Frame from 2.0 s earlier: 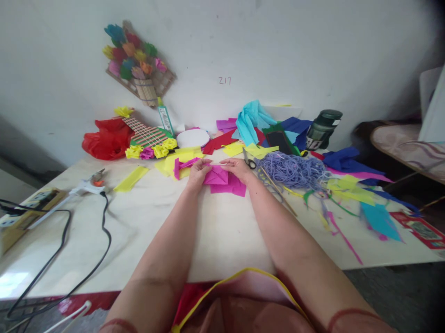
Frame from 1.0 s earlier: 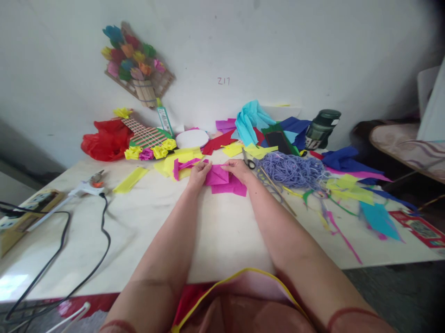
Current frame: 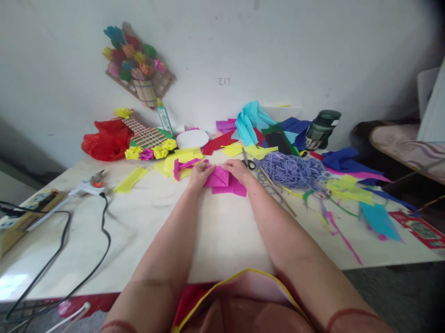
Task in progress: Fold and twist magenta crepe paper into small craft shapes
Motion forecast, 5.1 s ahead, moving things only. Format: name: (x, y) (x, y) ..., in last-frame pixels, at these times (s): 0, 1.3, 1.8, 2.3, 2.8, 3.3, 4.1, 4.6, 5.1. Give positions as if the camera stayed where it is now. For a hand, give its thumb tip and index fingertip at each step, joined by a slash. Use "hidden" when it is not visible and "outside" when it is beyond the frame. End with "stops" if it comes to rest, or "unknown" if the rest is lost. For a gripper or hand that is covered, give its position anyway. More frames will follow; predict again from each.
magenta crepe paper piece: (218, 177) (220, 178) (218, 176) (217, 172) (219, 166) (219, 168) (216, 167) stops
left hand: (216, 167)/(212, 170) (218, 166)/(213, 170) (215, 164)/(212, 168) (212, 162)/(211, 160) (213, 165)/(212, 157) (215, 168)/(214, 163) stops
right hand: (219, 166)/(224, 171) (218, 168)/(219, 170) (219, 166)/(222, 171) (220, 164)/(220, 166) (223, 159)/(222, 161) (220, 163)/(220, 160) (224, 167)/(216, 159) (220, 173)/(212, 170) (215, 171)/(215, 171)

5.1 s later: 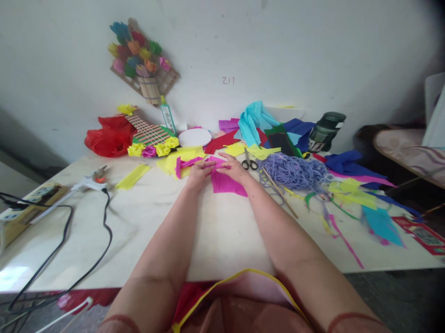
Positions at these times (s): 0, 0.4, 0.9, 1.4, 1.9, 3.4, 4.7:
right hand: (217, 170)/(217, 170) (217, 168)/(219, 170) (217, 167)/(221, 170) (217, 168)/(220, 169) (226, 158)/(226, 155) (221, 166)/(225, 167) (222, 161)/(226, 164)

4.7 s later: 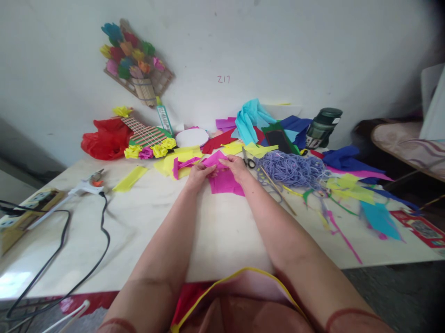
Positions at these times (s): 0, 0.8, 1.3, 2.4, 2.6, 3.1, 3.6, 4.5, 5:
magenta crepe paper piece: (216, 160) (217, 161) (216, 165) (216, 165) (216, 165) (216, 165) (215, 167) (219, 168) (218, 169)

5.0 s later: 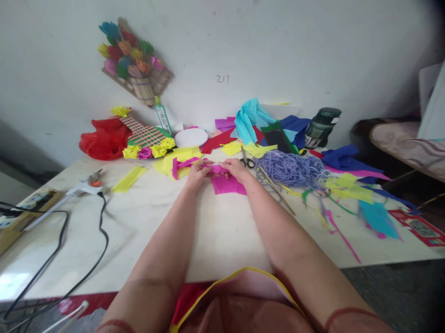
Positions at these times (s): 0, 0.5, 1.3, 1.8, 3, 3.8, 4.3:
right hand: (217, 163)/(223, 169) (216, 164)/(221, 170) (215, 165)/(220, 170) (214, 166)/(219, 171) (222, 154)/(219, 168) (214, 167)/(218, 168) (215, 169)/(219, 168)

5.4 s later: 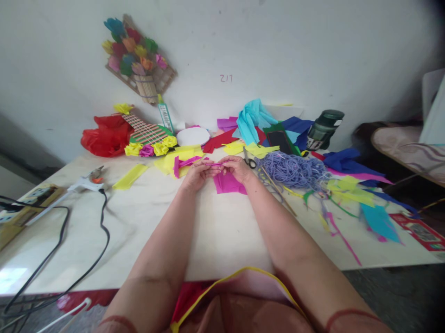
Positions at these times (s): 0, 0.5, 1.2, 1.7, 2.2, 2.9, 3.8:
left hand: (211, 166)/(212, 163) (210, 164)/(213, 164) (203, 155)/(207, 160) (212, 160)/(213, 167) (214, 162)/(214, 169) stops
right hand: (223, 165)/(220, 163) (220, 162)/(219, 162) (222, 160)/(221, 158) (221, 155)/(217, 160) (219, 162)/(224, 168) stops

